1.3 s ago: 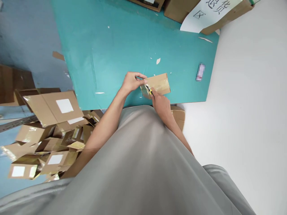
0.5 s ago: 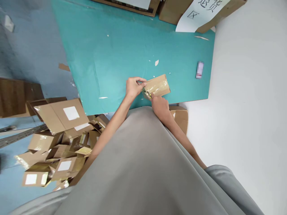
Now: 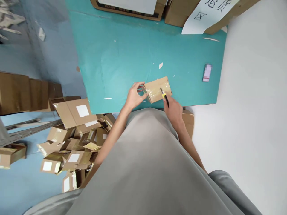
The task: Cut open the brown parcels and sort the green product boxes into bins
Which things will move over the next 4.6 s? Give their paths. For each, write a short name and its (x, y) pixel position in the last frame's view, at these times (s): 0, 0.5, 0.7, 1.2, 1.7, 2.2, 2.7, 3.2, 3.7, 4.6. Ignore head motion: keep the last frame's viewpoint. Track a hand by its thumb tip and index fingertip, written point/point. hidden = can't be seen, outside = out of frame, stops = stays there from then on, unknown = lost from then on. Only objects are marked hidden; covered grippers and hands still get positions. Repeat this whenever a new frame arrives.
small brown cardboard parcel: (157, 90) (156, 89) (158, 89) (158, 87) (157, 88) (157, 87) (158, 88) (157, 88) (148, 92) (160, 91)
yellow and black utility knife: (165, 97) (169, 91) (174, 91) (172, 89) (172, 93) (174, 92) (172, 94) (172, 97) (164, 90) (158, 94)
left hand: (147, 92)/(146, 82) (145, 91)/(144, 80) (154, 87)/(152, 78) (169, 92)/(168, 85) (170, 96)/(168, 85) (170, 96)/(167, 86) (169, 96)/(167, 86) (168, 97)/(166, 85) (150, 103)/(142, 89) (151, 96)/(148, 90)
right hand: (165, 99)/(165, 92) (169, 93)/(168, 86) (173, 93)/(172, 85) (172, 91)/(171, 82) (173, 95)/(173, 87) (175, 95)/(174, 85) (175, 98)/(173, 90) (174, 98)/(171, 92) (160, 85)/(159, 88) (161, 95)/(158, 91)

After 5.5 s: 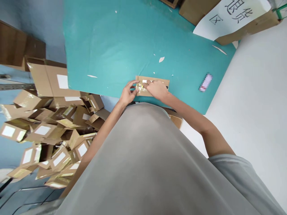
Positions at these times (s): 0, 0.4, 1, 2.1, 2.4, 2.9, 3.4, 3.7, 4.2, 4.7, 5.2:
small brown cardboard parcel: (152, 87) (152, 87) (142, 86) (158, 85) (157, 85) (158, 86) (158, 85) (158, 85) (158, 84) (158, 84) (159, 82)
yellow and black utility knife: (144, 87) (178, 91) (172, 94) (152, 92) (150, 91) (145, 93) (160, 93) (169, 92) stops
left hand: (139, 89)/(139, 82) (139, 90)/(139, 82) (127, 86)/(124, 78) (151, 78)/(151, 75) (152, 78)/(151, 75) (151, 78)/(151, 75) (146, 81)/(149, 74) (147, 89)/(151, 74) (147, 88)/(149, 73) (151, 95)/(147, 81) (151, 93)/(148, 78)
right hand: (149, 87)/(144, 85) (169, 92)/(166, 92) (164, 88)/(165, 90) (152, 94)/(154, 89) (149, 93)/(153, 88) (147, 95)/(149, 95) (159, 94)/(160, 91) (167, 92)/(169, 87) (167, 93)/(167, 88) (167, 94)/(166, 87) (165, 95)/(166, 87)

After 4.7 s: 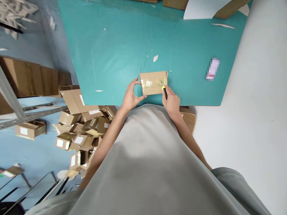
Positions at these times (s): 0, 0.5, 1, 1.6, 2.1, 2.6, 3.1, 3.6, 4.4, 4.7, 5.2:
small brown cardboard parcel: (153, 83) (155, 80) (153, 83) (153, 81) (153, 80) (154, 82) (153, 82) (152, 84) (152, 86) (155, 86) (163, 87)
yellow and black utility knife: (164, 90) (164, 90) (164, 92) (167, 89) (166, 86) (166, 94) (170, 97) (178, 86) (178, 89) stops
left hand: (148, 96)/(142, 83) (149, 94)/(143, 79) (145, 96)/(136, 86) (163, 87)/(165, 82) (164, 88)/(166, 82) (164, 88)/(165, 83) (161, 89)/(162, 80) (141, 88)/(138, 79) (140, 89)/(142, 81) (143, 90)/(146, 82) (142, 78)/(142, 77)
right hand: (165, 91)/(164, 84) (163, 93)/(163, 85) (164, 94)/(164, 85) (168, 92)/(170, 84) (166, 91)/(170, 85) (165, 95)/(167, 92) (171, 98)/(172, 91) (171, 86)/(172, 83) (165, 87)/(163, 84) (165, 87)/(164, 84) (177, 89)/(175, 83)

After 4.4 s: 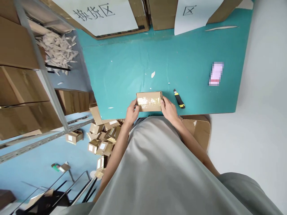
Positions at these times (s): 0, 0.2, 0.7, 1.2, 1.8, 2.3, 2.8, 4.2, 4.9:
small brown cardboard parcel: (149, 102) (152, 102) (161, 101) (153, 99) (149, 98) (149, 103) (150, 99) (150, 102) (148, 98)
clear plastic air cushion: hidden hidden hidden hidden hidden (129, 113) (129, 113) (141, 108) (138, 85)
left hand: (138, 106)/(140, 98) (140, 106)/(143, 99) (140, 95)/(142, 93) (137, 99)/(138, 95) (137, 100)/(135, 97) (138, 105)/(133, 109) (139, 111)/(139, 101) (145, 104)/(149, 103) (139, 83)/(140, 72)
right hand: (161, 102)/(160, 98) (159, 102)/(161, 98) (173, 102)/(172, 96) (164, 101)/(165, 96) (160, 98)/(162, 100) (158, 102)/(163, 105) (155, 100)/(156, 88) (154, 104)/(150, 103) (154, 83)/(152, 76)

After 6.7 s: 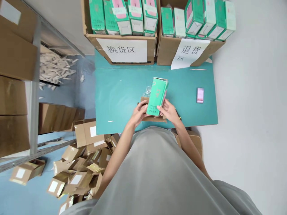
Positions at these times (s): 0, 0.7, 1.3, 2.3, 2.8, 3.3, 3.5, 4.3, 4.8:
green and pink product box: (157, 97) (156, 101) (159, 100) (158, 103) (157, 103) stops
left hand: (147, 105)/(147, 100) (153, 114)/(147, 106) (153, 114)/(151, 111) (154, 118)/(151, 113) (154, 116)/(149, 110) (156, 118)/(150, 111) (154, 117)/(151, 112) (153, 118)/(151, 111) (150, 115)/(149, 111)
right hand: (156, 105)/(158, 98) (164, 90)/(162, 82) (166, 88)/(167, 86) (161, 94)/(161, 87) (159, 94)/(160, 89) (159, 96)/(162, 91) (159, 96)/(162, 90) (158, 96)/(159, 91) (157, 96)/(159, 91)

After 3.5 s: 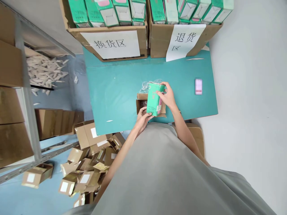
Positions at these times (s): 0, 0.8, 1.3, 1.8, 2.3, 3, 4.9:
green and pink product box: (155, 99) (153, 100) (153, 100) (153, 101) (155, 100) (153, 97) (144, 109)
left hand: (152, 113)/(148, 108) (151, 115)/(149, 107) (148, 112)/(147, 107) (148, 111)/(147, 109) (147, 110)/(147, 110) (150, 111)/(149, 110) unknown
right hand: (155, 90)/(158, 84) (154, 91)/(155, 85) (153, 91)/(154, 86) (150, 93)/(154, 86) (155, 90)/(156, 86) (155, 88)/(159, 85) (145, 125)/(138, 129)

